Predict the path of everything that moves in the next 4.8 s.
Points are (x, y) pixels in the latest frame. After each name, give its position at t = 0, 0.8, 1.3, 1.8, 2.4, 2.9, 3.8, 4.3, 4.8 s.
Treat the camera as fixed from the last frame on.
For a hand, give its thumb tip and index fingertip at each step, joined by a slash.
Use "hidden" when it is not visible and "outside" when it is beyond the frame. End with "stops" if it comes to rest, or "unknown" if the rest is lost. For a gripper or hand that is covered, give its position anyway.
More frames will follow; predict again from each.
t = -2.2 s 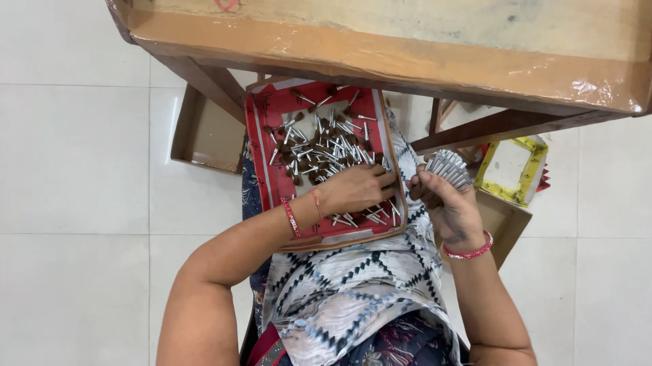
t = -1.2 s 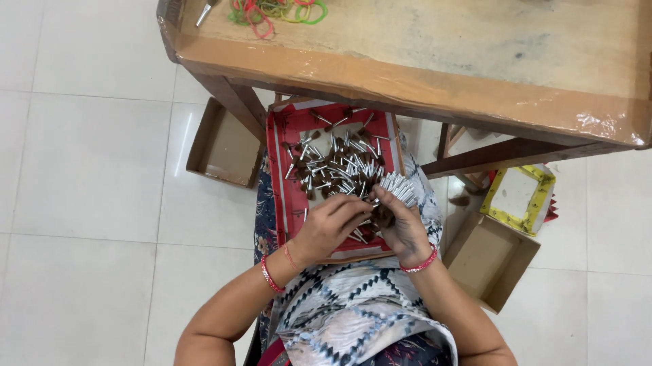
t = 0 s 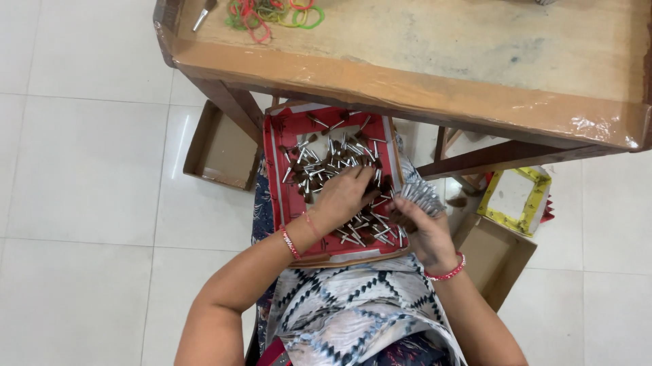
bundle of brush heads with silver ferrules: (416, 202) (440, 198) (416, 196) (425, 196) (431, 194) (407, 189) (388, 204) (388, 207) (437, 184)
left hand: (374, 191)/(370, 173) (385, 189)/(395, 180) (392, 206)/(399, 182) (383, 187)/(386, 178) (365, 212)/(370, 199) (369, 204)/(368, 187) (374, 231)/(399, 177) (383, 225)/(408, 190) (372, 235)/(386, 217)
right hand: (401, 206)/(397, 200) (428, 197)/(426, 191) (402, 196)/(403, 185) (408, 199)/(409, 187) (417, 197)/(419, 187) (392, 189)/(393, 180) (381, 207)/(377, 195) (373, 205)/(372, 177) (424, 193)/(423, 183)

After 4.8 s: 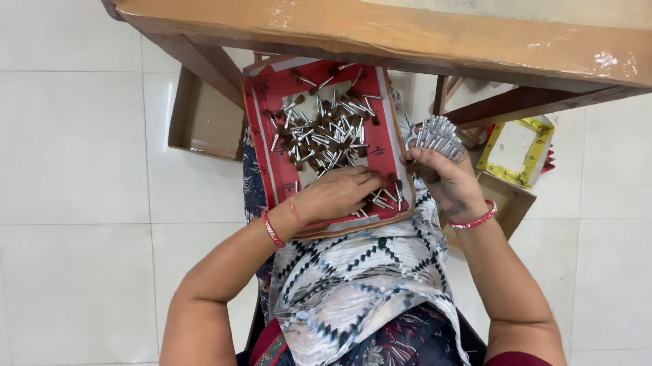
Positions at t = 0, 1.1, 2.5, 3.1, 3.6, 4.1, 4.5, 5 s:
bundle of brush heads with silver ferrules: (434, 142) (380, 168) (356, 197) (364, 193) (402, 162) (386, 168) (379, 155) (369, 168)
left hand: (365, 202)/(380, 182) (350, 159)/(343, 133) (354, 228)/(379, 175) (360, 212)/(371, 162) (350, 120)/(350, 108) (330, 148)/(336, 136) (332, 170)/(332, 157) (330, 180)/(336, 166)
right hand: (420, 153)/(418, 142) (367, 176)/(367, 153) (345, 203)/(341, 177) (354, 205)/(348, 185) (392, 163)/(391, 153) (376, 168)/(374, 158) (374, 158)/(366, 153) (365, 171)/(360, 164)

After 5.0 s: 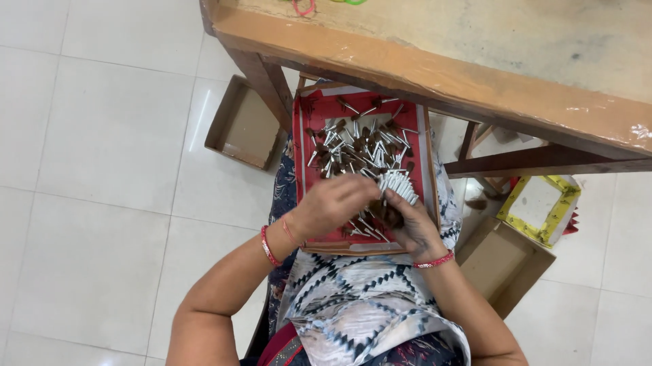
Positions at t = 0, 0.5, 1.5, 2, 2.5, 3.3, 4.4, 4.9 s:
bundle of brush heads with silver ferrules: (395, 193) (417, 188) (391, 196) (393, 219) (414, 193) (409, 187) (372, 222) (392, 209)
left hand: (364, 197)/(373, 185) (350, 170)/(359, 162) (383, 226)/(404, 173) (389, 248)/(413, 207) (324, 158)/(321, 149) (342, 173)/(341, 164) (371, 252)/(392, 208) (355, 158)/(368, 145)
right hand: (392, 195)/(387, 189) (404, 191)/(405, 181) (384, 202)/(383, 183) (380, 223)/(379, 200) (400, 198)/(399, 189) (399, 189)/(400, 180) (358, 231)/(354, 211) (381, 218)/(377, 206)

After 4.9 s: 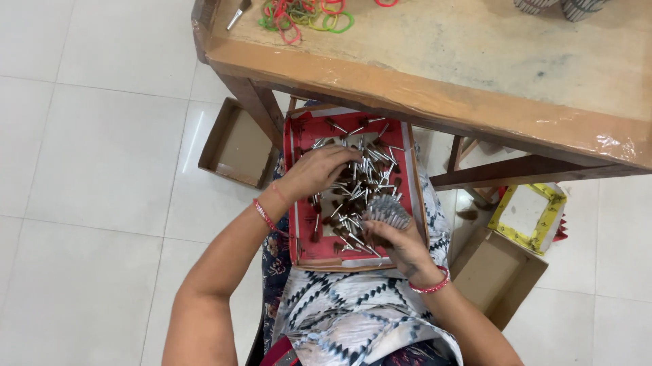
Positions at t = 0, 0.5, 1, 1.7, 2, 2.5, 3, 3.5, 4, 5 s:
bundle of brush heads with silver ferrules: (385, 217) (415, 195) (387, 190) (381, 212) (374, 212) (397, 196) (399, 192) (381, 190) (412, 185) (399, 184)
left hand: (348, 167)/(361, 154) (350, 171)/(351, 162) (365, 204)/(368, 171) (377, 244)/(402, 185) (371, 229)/(386, 188) (348, 157)/(354, 144) (329, 174)/(340, 165) (359, 221)/(375, 215) (354, 192)/(360, 182) (374, 219)/(386, 208)
right hand: (375, 226)/(371, 214) (398, 199)/(401, 193) (373, 195)/(377, 182) (365, 224)/(369, 194) (365, 222)/(363, 205) (388, 197)/(384, 195) (389, 196)/(385, 192) (380, 194)/(371, 195) (395, 190)/(395, 179) (392, 195)/(388, 186)

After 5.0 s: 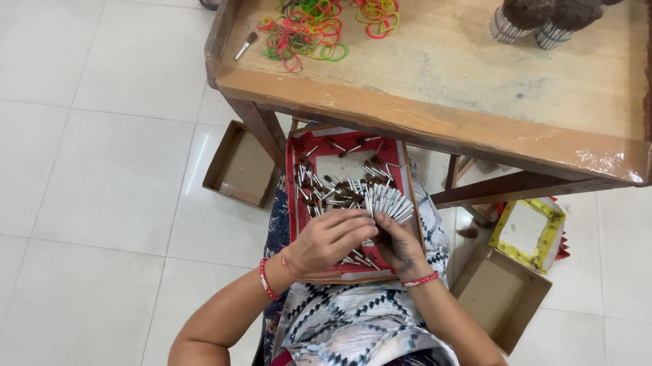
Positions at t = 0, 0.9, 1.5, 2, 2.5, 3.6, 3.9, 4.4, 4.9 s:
bundle of brush heads with silver ferrules: (387, 208) (377, 229) (387, 227) (382, 225) (396, 192) (424, 103) (402, 118) (416, 132) (400, 159)
green rubber band: hidden hidden hidden hidden outside (358, 73) (366, 110) (365, 130) (364, 152)
left hand: (362, 239)/(371, 227) (373, 250)/(401, 218) (380, 251)/(406, 221) (282, 13)/(292, 5) outside (346, 70)/(350, 52) (364, 116)/(368, 95) (358, 139)/(362, 123) (337, 165)/(345, 148)
right hand: (381, 219)/(377, 211) (367, 230)/(366, 207) (378, 227)/(376, 208) (371, 240)/(373, 215) (381, 208)/(385, 180) (394, 118)/(414, 74) (374, 134)/(389, 98) (406, 142)/(408, 107) (382, 179)/(385, 139)

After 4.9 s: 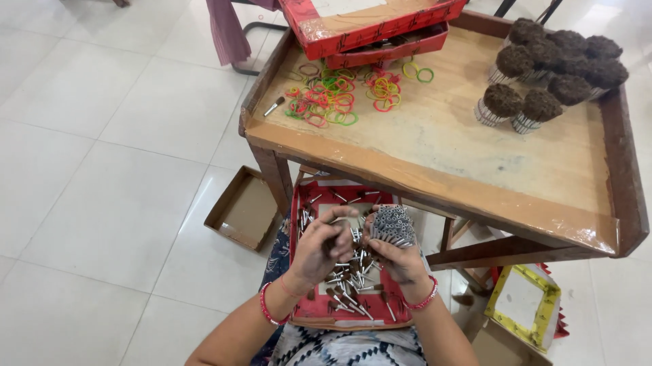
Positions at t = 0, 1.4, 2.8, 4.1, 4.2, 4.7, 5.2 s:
bundle of brush heads with silver ferrules: (391, 227) (383, 242) (348, 243) (434, 153) (436, 150) (427, 149) (420, 148)
left hand: (336, 225)/(345, 212) (372, 268)/(397, 212) (354, 238)/(352, 217) (469, 163)/(460, 154) (475, 136)/(470, 118) (396, 138)/(402, 126) (394, 145)/(391, 136)
right hand: (374, 243)/(379, 208) (366, 254)/(373, 228) (353, 270)/(366, 236) (498, 154)/(479, 147) (493, 157)/(476, 149) (408, 167)/(449, 115) (405, 150)/(411, 134)

